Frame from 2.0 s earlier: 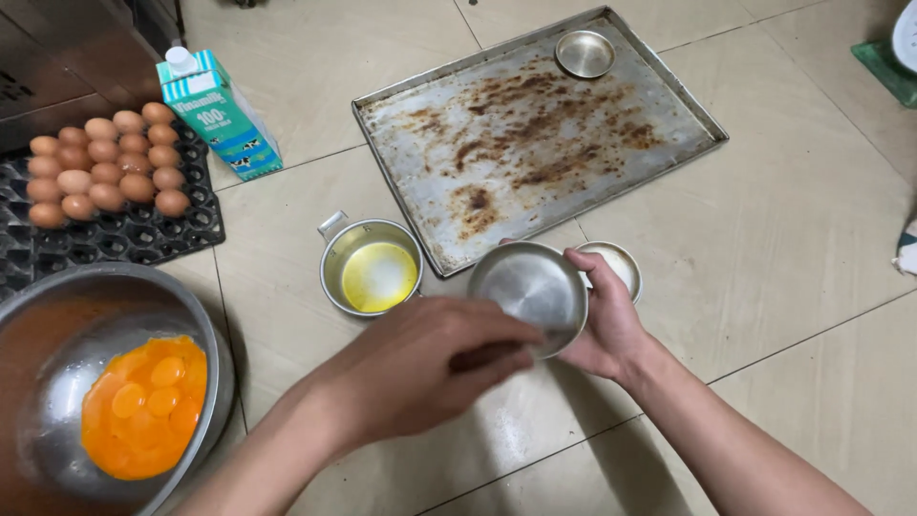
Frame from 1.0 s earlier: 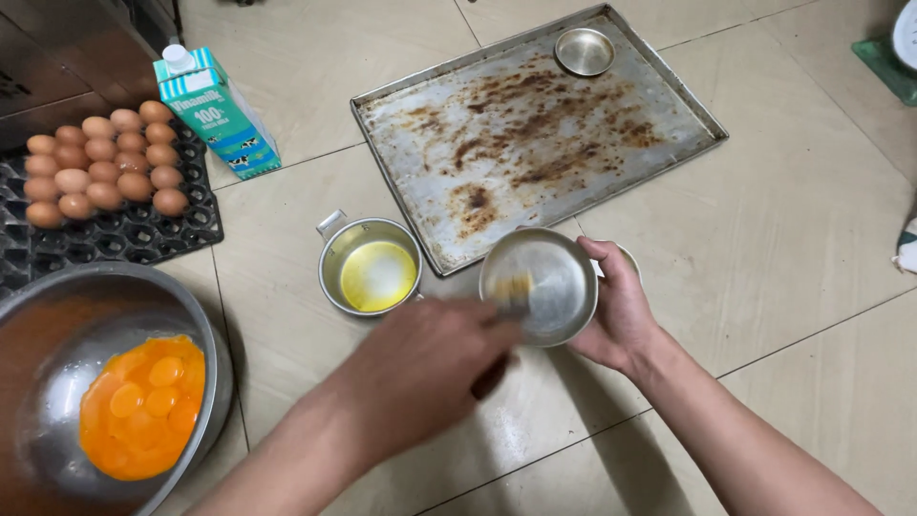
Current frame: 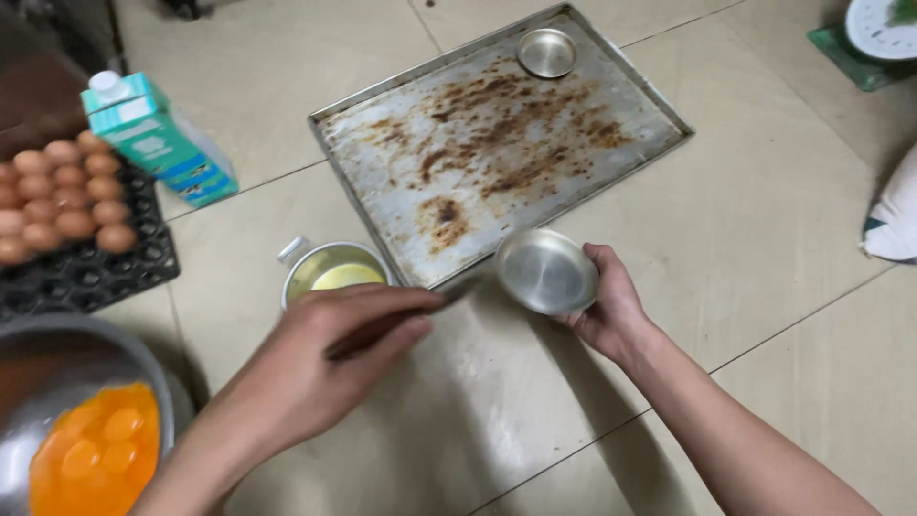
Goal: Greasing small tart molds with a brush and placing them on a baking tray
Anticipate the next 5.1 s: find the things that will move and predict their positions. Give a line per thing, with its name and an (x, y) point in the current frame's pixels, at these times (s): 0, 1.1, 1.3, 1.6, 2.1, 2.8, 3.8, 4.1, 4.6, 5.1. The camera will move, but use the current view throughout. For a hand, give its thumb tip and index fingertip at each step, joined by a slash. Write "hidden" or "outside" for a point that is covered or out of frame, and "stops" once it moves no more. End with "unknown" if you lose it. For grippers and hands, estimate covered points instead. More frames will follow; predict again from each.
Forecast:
wooden-handled pastry brush: (408, 314) (408, 277) (407, 276) (384, 284) (319, 284) (330, 292) (303, 311) (453, 356) (461, 343) (454, 374)
small round metal tart mold: (546, 272) (618, 124) (603, 139) stops
small round metal tart mold: (578, 277) (578, 277) (578, 277) (570, 282) (554, 272) (471, 321) (462, 327) (459, 330) (474, 325) (468, 314)
left hand: (420, 340)/(439, 314) (416, 291)/(424, 271) (415, 291)/(424, 271) (389, 305)/(396, 282) (317, 294)/(322, 281) (347, 288)/(350, 290) (314, 315)/(322, 304) (438, 402)/(461, 371) (457, 379)/(466, 351) (461, 355)/(455, 356)
right hand: (589, 248)/(558, 262) (632, 143)/(621, 141) (623, 163)/(617, 164) (596, 269)/(608, 264) (583, 260)/(595, 250) (515, 264)/(467, 286) (496, 271)/(452, 294) (500, 273)/(453, 303) (517, 270)/(459, 281) (515, 267)/(459, 275)

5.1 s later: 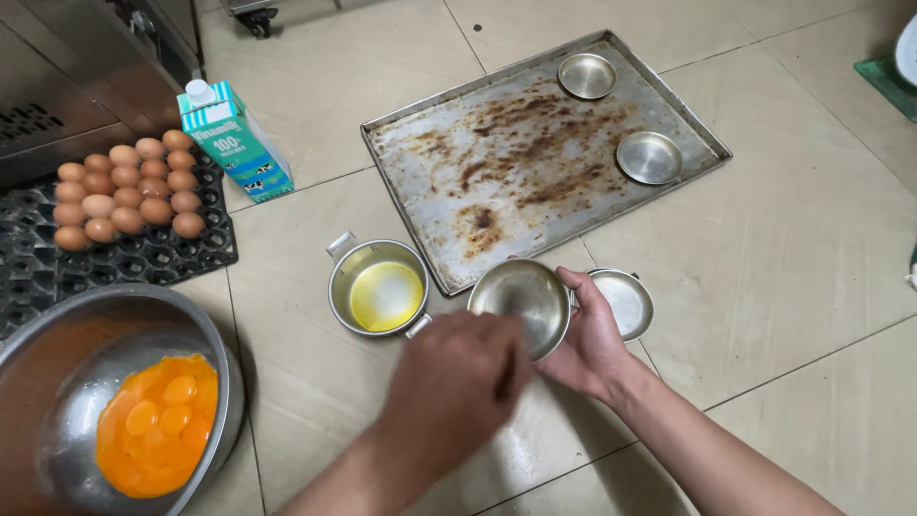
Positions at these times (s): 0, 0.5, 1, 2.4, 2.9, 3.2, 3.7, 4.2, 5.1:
wooden-handled pastry brush: (509, 358) (527, 331) (496, 393) (513, 405) (489, 326) (462, 333) (391, 284) (365, 258) (486, 340)
small round metal tart mold: (519, 310) (525, 310) (537, 333) (537, 327) (534, 328) (529, 324) stops
left hand: (516, 342)/(510, 342) (525, 366)/(539, 346) (515, 408)/(537, 388) (520, 412)/(539, 392) (504, 361)/(520, 335) (474, 352)/(493, 340) (399, 279)/(401, 280) (372, 270)/(379, 255) (475, 373)/(497, 351)
right hand: (566, 269)/(509, 276) (573, 261)/(510, 275) (569, 277)/(514, 300) (575, 272)/(522, 299) (570, 276)/(518, 298) (563, 274)/(519, 296) (565, 267)/(522, 296) (565, 267)/(523, 291) (561, 271)/(512, 289)

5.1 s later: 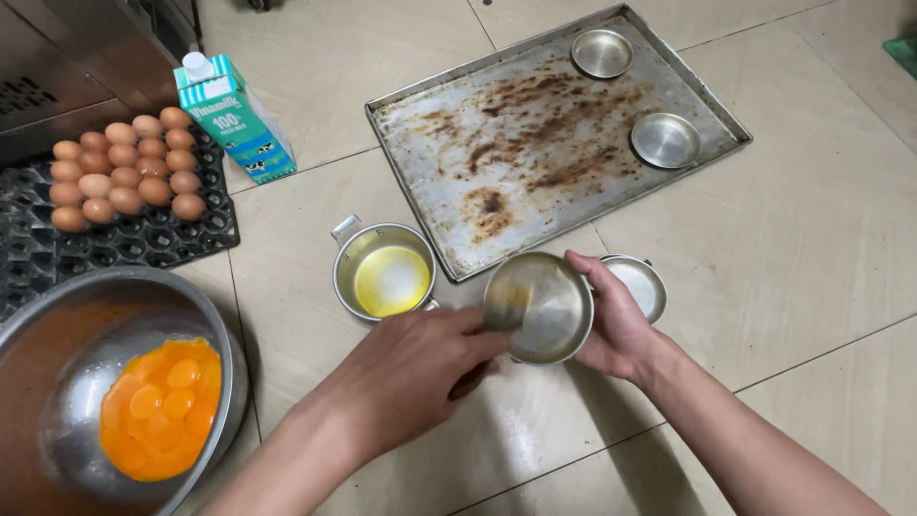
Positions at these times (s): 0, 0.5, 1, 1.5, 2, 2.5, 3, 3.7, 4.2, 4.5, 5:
wooden-handled pastry brush: (497, 327) (491, 322) (504, 292) (506, 362) (496, 352) (506, 318) (502, 297) (502, 377) (489, 293) (505, 312) (519, 310)
left hand: (486, 361)/(508, 338) (492, 351)/(500, 339) (499, 346)/(520, 329) (506, 369)/(529, 356) (490, 347)/(490, 345) (502, 355)/(525, 337) (506, 347)/(529, 327) (498, 364)/(512, 357) (500, 324)/(508, 325) (520, 333)/(533, 322) (521, 354)/(537, 328)
right hand: (575, 256)/(522, 273) (574, 252)/(516, 269) (581, 253)/(520, 271) (586, 253)/(526, 263) (581, 250)/(528, 266) (583, 252)/(519, 248) (583, 254)/(519, 264) (586, 252)/(523, 240) (586, 257)/(524, 245) (592, 250)/(524, 240) (587, 255)/(524, 265)

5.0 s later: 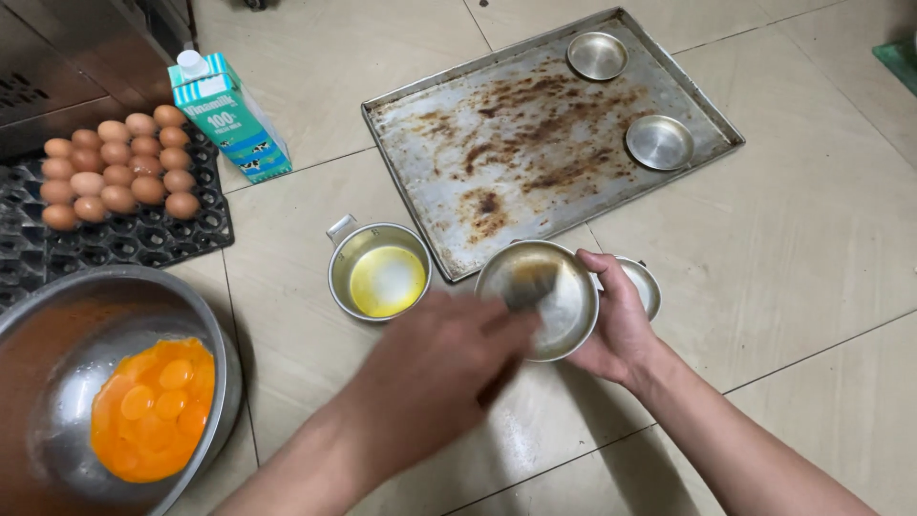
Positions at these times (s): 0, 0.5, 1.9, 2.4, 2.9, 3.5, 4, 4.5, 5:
wooden-handled pastry brush: (519, 308) (500, 387) (409, 257) (418, 225) (359, 246) (390, 253) (366, 244) (389, 260) (477, 289)
small round metal tart mold: (537, 300) (528, 320) (583, 102) stops
small round metal tart mold: (636, 288) (636, 288) (636, 288) (621, 280) (613, 252) (542, 279) (529, 290) (516, 296) (533, 295)
left hand: (521, 352)/(537, 326) (503, 400)/(523, 385) (411, 274)/(416, 252) (417, 233)/(423, 222) (370, 241)/(371, 239) (410, 252)/(409, 255) (383, 244)/(388, 240) (395, 268)/(409, 254) (493, 312)/(501, 297)
right hand: (585, 254)/(522, 265) (567, 265)/(521, 289) (624, 150)/(623, 150) (648, 284)/(669, 286) (640, 242)/(642, 251) (596, 232)/(540, 252) (567, 241)/(516, 260) (552, 244)/(501, 266) (574, 248)/(510, 267)

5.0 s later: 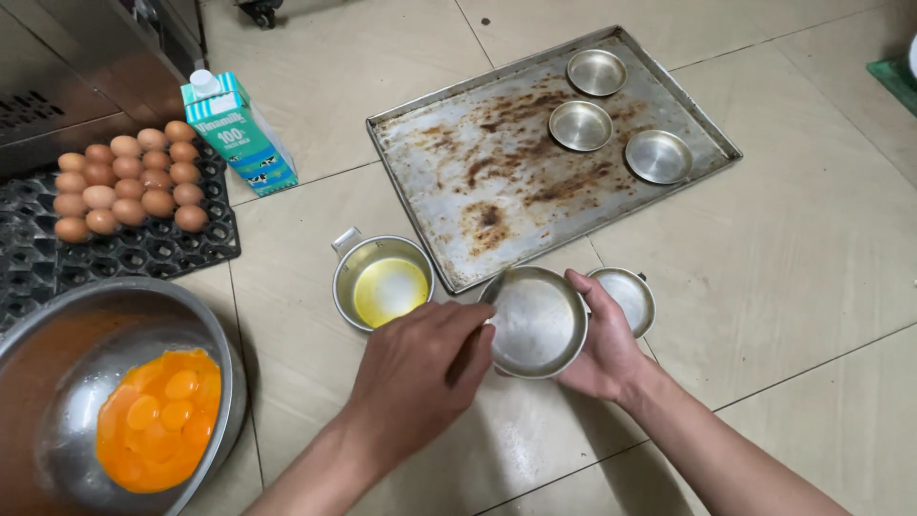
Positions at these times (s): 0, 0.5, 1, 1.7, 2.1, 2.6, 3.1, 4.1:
wooden-handled pastry brush: (477, 320) (523, 338) (515, 400) (492, 332) (525, 351) (505, 387) (473, 335) (362, 253)
small round metal tart mold: (533, 321) (526, 311) (546, 321) (546, 328) (540, 330) (544, 336) (545, 323) (535, 300)
left hand: (493, 343)/(501, 327) (523, 348)/(532, 331) (534, 408)/(553, 391) (507, 363)/(526, 340) (528, 379)/(548, 357) (514, 403)/(539, 387) (483, 363)/(506, 344) (371, 260)/(377, 251)
right hand: (574, 274)/(511, 290) (575, 268)/(515, 285) (589, 266)/(530, 285) (580, 271)/(523, 296) (572, 269)/(519, 300) (570, 276)/(518, 307) (580, 267)/(523, 290) (585, 254)/(533, 277)

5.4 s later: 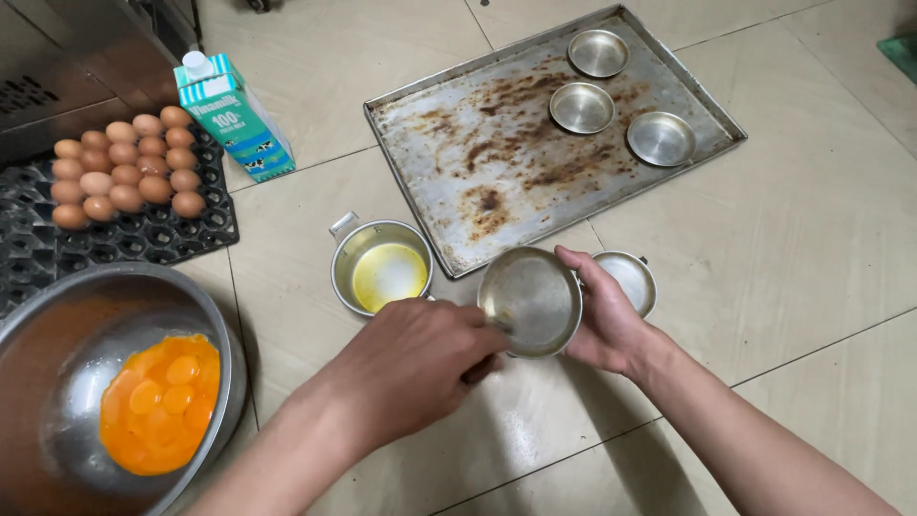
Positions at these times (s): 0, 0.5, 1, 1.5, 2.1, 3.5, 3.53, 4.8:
wooden-handled pastry brush: (490, 348) (493, 311) (483, 285) (492, 317) (495, 338) (501, 340) (492, 325) (490, 296)
small round metal tart mold: (530, 301) (535, 292) (538, 289) (536, 285) (541, 282) (541, 291) stops
left hand: (484, 351)/(492, 341) (490, 347)/(504, 335) (484, 334)/(514, 311) (497, 334)/(517, 319) (510, 345)/(527, 336) (519, 353)/(534, 342) (515, 343)/(531, 328) (494, 343)/(519, 321)
right hand: (570, 251)/(517, 269) (576, 247)/(518, 260) (585, 245)/(521, 254) (579, 253)/(523, 233) (593, 244)/(528, 239) (589, 242)/(512, 230) (590, 243)/(515, 235) (594, 246)/(525, 254)

